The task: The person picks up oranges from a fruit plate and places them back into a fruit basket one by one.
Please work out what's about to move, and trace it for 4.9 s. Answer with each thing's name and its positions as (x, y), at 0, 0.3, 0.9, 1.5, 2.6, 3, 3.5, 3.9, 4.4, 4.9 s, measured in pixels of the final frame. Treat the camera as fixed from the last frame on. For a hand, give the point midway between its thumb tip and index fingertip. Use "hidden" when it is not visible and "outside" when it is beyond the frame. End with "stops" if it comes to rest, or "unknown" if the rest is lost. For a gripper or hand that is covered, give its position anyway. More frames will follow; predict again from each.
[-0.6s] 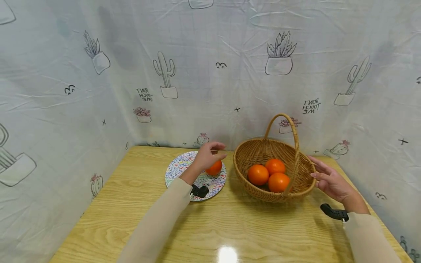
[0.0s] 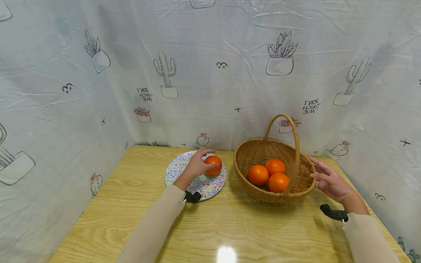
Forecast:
left hand: (216, 159) (214, 162) (213, 164) (213, 164) (213, 164) (212, 165) (212, 166) (210, 166) (210, 166) (213, 159)

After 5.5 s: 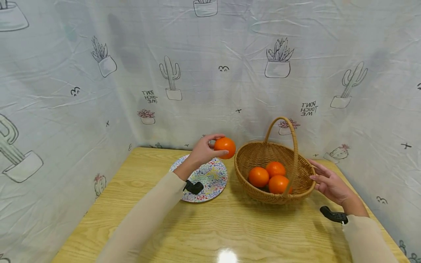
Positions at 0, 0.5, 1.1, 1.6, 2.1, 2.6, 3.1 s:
orange: (225, 148) (238, 144) (256, 144) (261, 147) (260, 155) (261, 159) (262, 160)
left hand: (225, 145) (240, 140) (257, 140) (262, 143) (263, 151) stops

